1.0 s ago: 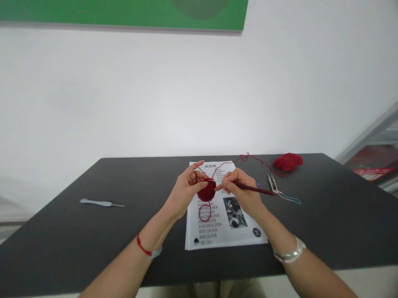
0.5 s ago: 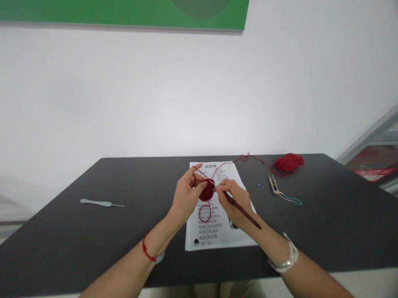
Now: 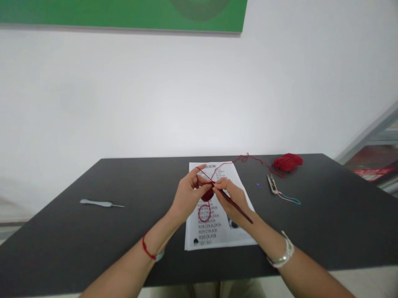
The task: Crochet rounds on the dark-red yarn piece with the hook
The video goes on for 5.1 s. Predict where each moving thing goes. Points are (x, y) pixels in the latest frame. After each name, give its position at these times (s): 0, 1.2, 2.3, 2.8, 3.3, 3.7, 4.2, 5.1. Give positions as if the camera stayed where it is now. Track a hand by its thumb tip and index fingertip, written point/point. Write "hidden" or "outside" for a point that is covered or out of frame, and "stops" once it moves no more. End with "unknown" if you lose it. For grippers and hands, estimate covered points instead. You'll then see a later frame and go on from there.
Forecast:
dark-red round crochet piece: (208, 192) (202, 186) (198, 195) (200, 196) (203, 192) (204, 191) (206, 189) (207, 188)
crochet hook with dark-red handle: (231, 202) (235, 203) (242, 188) (237, 183) (241, 186) (241, 194) (233, 207) (233, 205)
left hand: (212, 185)/(207, 166) (199, 182)/(206, 167) (205, 186)/(207, 169) (207, 189)/(209, 172) (208, 183)/(206, 167) (209, 182)/(205, 167) (210, 181)/(203, 167) (205, 183)/(204, 167)
right hand: (216, 189)/(215, 192) (217, 193)/(221, 201) (219, 186)/(223, 187) (220, 185)/(226, 186) (221, 182)/(225, 185) (219, 186)/(223, 189) (218, 191)/(217, 195) (216, 192)/(215, 197)

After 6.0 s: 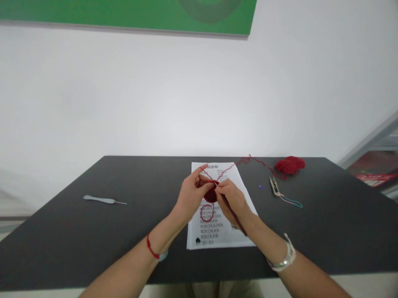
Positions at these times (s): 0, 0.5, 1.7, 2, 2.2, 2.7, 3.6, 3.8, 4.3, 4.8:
dark-red round crochet piece: (211, 193) (207, 187) (209, 193) (211, 195) (210, 192) (207, 195) (199, 200) (209, 195) (214, 198) (216, 199)
crochet hook with dark-red handle: (231, 209) (243, 190) (237, 184) (229, 213) (241, 190) (241, 187) (246, 187) (239, 183) (242, 189) (238, 185)
left hand: (215, 183)/(209, 165) (206, 181)/(210, 165) (216, 185)/(213, 170) (218, 186)/(215, 170) (215, 185)/(214, 172) (213, 186)/(213, 173) (210, 195)/(215, 184) (215, 188)/(214, 174) (220, 188)/(217, 176) (218, 190)/(220, 177)
right hand: (217, 193)/(214, 199) (222, 184)/(225, 190) (222, 181)/(226, 185) (217, 192)/(217, 197) (221, 185)/(223, 187) (224, 182)/(229, 185) (229, 190)/(234, 190) (225, 181)/(229, 184) (219, 188)/(224, 186) (222, 189)/(228, 186)

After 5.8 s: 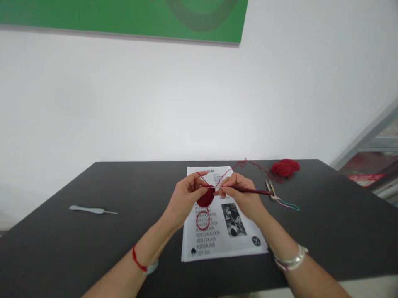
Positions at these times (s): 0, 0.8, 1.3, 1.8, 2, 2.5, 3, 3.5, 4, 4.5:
dark-red round crochet piece: (206, 197) (207, 203) (205, 196) (205, 197) (208, 200) (199, 198) (193, 204) (208, 200) (214, 204) (208, 203)
crochet hook with dark-red handle: (243, 190) (230, 214) (230, 220) (237, 188) (235, 205) (239, 194) (245, 193) (239, 192) (236, 191) (246, 190)
left hand: (211, 188)/(208, 175) (213, 193)/(211, 175) (205, 187)/(204, 169) (207, 188)/(206, 173) (214, 191)/(209, 176) (208, 188)/(207, 175) (205, 200)/(210, 187) (213, 191)/(211, 177) (216, 194)/(215, 177) (213, 195)/(211, 178)
right hand: (221, 189)/(227, 189) (214, 199)/(209, 205) (213, 200)/(212, 208) (218, 187)/(223, 192) (214, 193)/(217, 196) (217, 190)/(221, 192) (222, 199)/(228, 197) (219, 186)/(221, 189) (218, 194)/(222, 190) (223, 189)/(230, 192)

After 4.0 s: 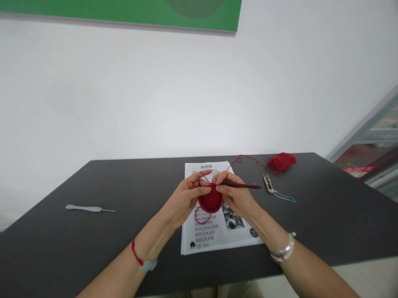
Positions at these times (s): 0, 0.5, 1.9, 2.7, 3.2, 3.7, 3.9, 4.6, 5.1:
dark-red round crochet piece: (211, 199) (206, 198) (204, 198) (205, 203) (202, 192) (206, 194) (208, 198) (196, 195) (191, 202)
crochet hook with dark-red handle: (233, 185) (243, 184) (244, 190) (231, 216) (223, 217) (236, 182) (236, 199) (243, 192) (244, 192)
left hand: (213, 189)/(212, 172) (210, 190)/(208, 173) (209, 188)/(207, 173) (211, 194)/(213, 179) (200, 186)/(202, 168) (207, 186)/(208, 170) (215, 189)/(212, 172) (204, 186)/(206, 171) (201, 195)/(208, 182)
right hand: (215, 189)/(219, 185) (220, 184)/(227, 186) (220, 187)/(226, 191) (212, 201)/(208, 209) (210, 198)/(209, 208) (218, 182)/(223, 185) (213, 189)/(216, 193) (217, 189)/(222, 188) (218, 195)/(225, 195)

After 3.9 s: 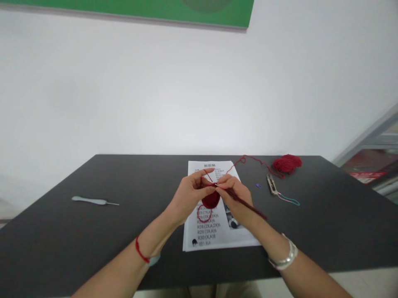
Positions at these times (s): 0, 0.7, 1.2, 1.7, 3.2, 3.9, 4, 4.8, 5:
dark-red round crochet piece: (211, 197) (200, 193) (194, 200) (191, 202) (208, 193) (212, 195) (213, 196) (210, 196) (213, 197)
crochet hook with dark-red handle: (239, 199) (247, 193) (249, 193) (249, 196) (247, 201) (244, 186) (244, 185) (249, 188) (246, 189)
left hand: (218, 188)/(216, 171) (208, 185)/(210, 170) (205, 194)/(212, 181) (201, 198)/(210, 185) (214, 184)/(210, 170) (216, 188)/(211, 172) (216, 188)/(211, 172) (215, 186)/(210, 172) (218, 189)/(213, 172)
right hand: (217, 189)/(220, 192) (221, 188)/(226, 188) (222, 195)/(229, 195) (221, 200)/(228, 202) (222, 188)/(225, 193) (225, 179)/(229, 185) (225, 179)/(230, 185) (224, 183)/(231, 189) (224, 181)/(227, 186)

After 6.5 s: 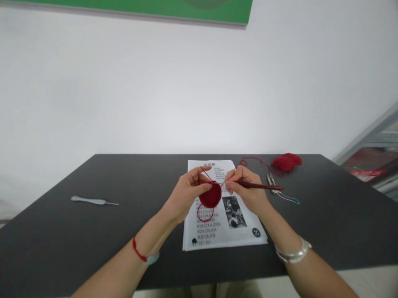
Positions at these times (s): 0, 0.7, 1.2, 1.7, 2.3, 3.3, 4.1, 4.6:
dark-red round crochet piece: (211, 195) (213, 192) (212, 194) (208, 188) (214, 197) (194, 199) (209, 193) (208, 191)
crochet hook with dark-red handle: (251, 185) (239, 211) (232, 214) (248, 189) (245, 201) (252, 191) (245, 182) (253, 191)
left hand: (215, 186)/(213, 170) (217, 183)/(211, 167) (217, 183)/(213, 168) (207, 182)/(213, 174) (220, 186)/(218, 170) (204, 195)/(213, 180) (216, 184)/(214, 171) (215, 183)/(212, 169)
right hand: (224, 183)/(234, 187) (221, 191)/(220, 198) (218, 192)/(216, 201) (222, 184)/(228, 188) (222, 188)/(225, 193) (224, 194)/(232, 195) (225, 178)/(232, 183) (224, 184)/(231, 188)

